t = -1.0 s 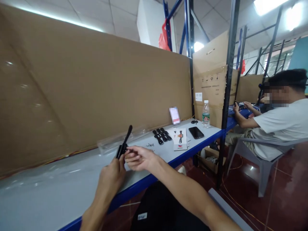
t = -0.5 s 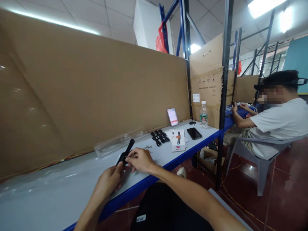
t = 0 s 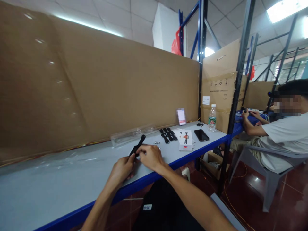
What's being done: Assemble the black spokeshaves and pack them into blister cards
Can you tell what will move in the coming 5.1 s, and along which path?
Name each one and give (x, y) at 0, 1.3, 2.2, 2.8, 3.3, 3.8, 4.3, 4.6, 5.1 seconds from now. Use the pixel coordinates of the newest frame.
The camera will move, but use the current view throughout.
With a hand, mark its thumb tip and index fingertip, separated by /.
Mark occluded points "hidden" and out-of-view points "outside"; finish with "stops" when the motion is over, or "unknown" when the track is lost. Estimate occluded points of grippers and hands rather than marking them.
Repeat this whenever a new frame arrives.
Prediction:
left hand: (136, 153)/(136, 164) (140, 155)/(140, 158) (139, 154)/(139, 156) (136, 153)/(137, 155) (136, 153)/(137, 155) (136, 153)/(137, 155) (137, 154)/(137, 155) (134, 154)/(136, 156) (138, 154)/(138, 156)
right hand: (141, 152)/(134, 153) (146, 152)/(143, 152) (145, 153)/(141, 152) (147, 152)/(139, 153) (147, 151)/(142, 150) (147, 152)/(140, 152) (147, 152)/(139, 154) (145, 154)/(140, 153) (143, 154)/(140, 153)

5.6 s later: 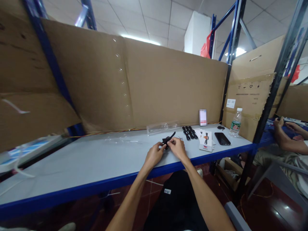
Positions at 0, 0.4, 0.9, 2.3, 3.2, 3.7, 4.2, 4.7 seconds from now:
black spokeshave body: (167, 141) (167, 140) (167, 141) (163, 140) (161, 138) stops
left hand: (165, 145)/(165, 147) (165, 145)/(165, 147) (165, 145)/(166, 146) (164, 144)/(160, 145) (159, 142)/(157, 142) stops

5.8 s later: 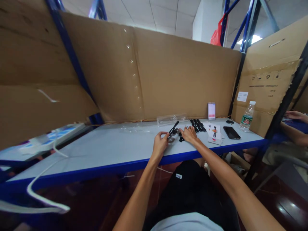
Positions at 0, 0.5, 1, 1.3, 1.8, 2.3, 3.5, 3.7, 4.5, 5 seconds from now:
black spokeshave body: (171, 131) (172, 130) (174, 134) (197, 116) (192, 126) hidden (188, 126) stops
left hand: (171, 132)/(169, 134) (170, 133)/(169, 133) (170, 131)/(171, 131) (170, 131)/(170, 133) (170, 133)/(171, 134) (171, 133)/(171, 135) (169, 133)/(170, 135) (169, 133)/(170, 135) (169, 134)/(170, 135) (177, 125)/(177, 122)
right hand: (179, 129)/(185, 129) (182, 125)/(183, 129) (182, 126)/(181, 126) (196, 120)/(198, 122) (195, 128)/(196, 125) unknown

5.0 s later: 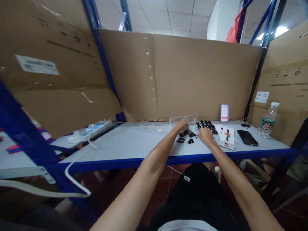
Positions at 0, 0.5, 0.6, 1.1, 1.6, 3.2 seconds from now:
clear plastic blister shell: (183, 121) (171, 122) (169, 122) (156, 123) (155, 123) (153, 124)

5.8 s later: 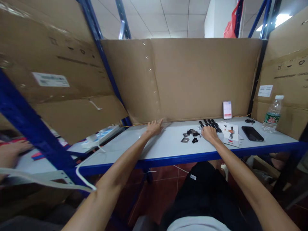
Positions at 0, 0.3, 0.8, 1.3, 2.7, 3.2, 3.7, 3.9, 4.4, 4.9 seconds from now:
left hand: (164, 127)/(162, 120) (165, 125)/(163, 117) (192, 130)/(193, 124) (190, 132)/(191, 127) (196, 137)/(196, 131) (194, 140)/(199, 130) (192, 142)/(196, 131) (192, 142)/(196, 131) (189, 137)/(191, 127) (177, 120)/(174, 114)
right hand: (203, 130)/(204, 132) (203, 130)/(204, 132) (203, 130)/(204, 132) (203, 130)/(204, 132) (214, 105)/(218, 110) (218, 106)/(221, 113) (223, 112)/(225, 117) (225, 112)/(227, 117) (225, 118)/(227, 122) (220, 114)/(222, 119)

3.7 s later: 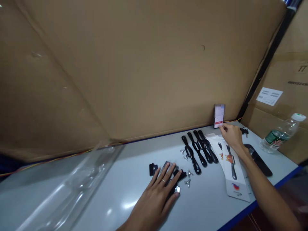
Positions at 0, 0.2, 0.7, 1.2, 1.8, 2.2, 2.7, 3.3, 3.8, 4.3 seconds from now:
black spokeshave body: (190, 153) (190, 153) (190, 153) (190, 153) (190, 153) (190, 153) (190, 153) (189, 150) (189, 142) (167, 162)
left hand: (177, 195)/(183, 171) (177, 197)/(183, 172) (171, 178)/(172, 156) (143, 158)/(137, 141) (173, 177)/(173, 157) (127, 155)/(122, 142) (147, 163)/(150, 156) (142, 163)/(147, 157) (147, 164)/(152, 160) (158, 167)/(163, 149)
right hand: (220, 126)/(221, 132) (222, 126)/(223, 130) (221, 133)/(222, 137) (215, 129)/(217, 135) (224, 150)/(225, 152) (208, 129)/(211, 133) (201, 137)/(203, 142) (190, 158)/(194, 160) (188, 144)/(189, 154) (180, 161)/(183, 171)

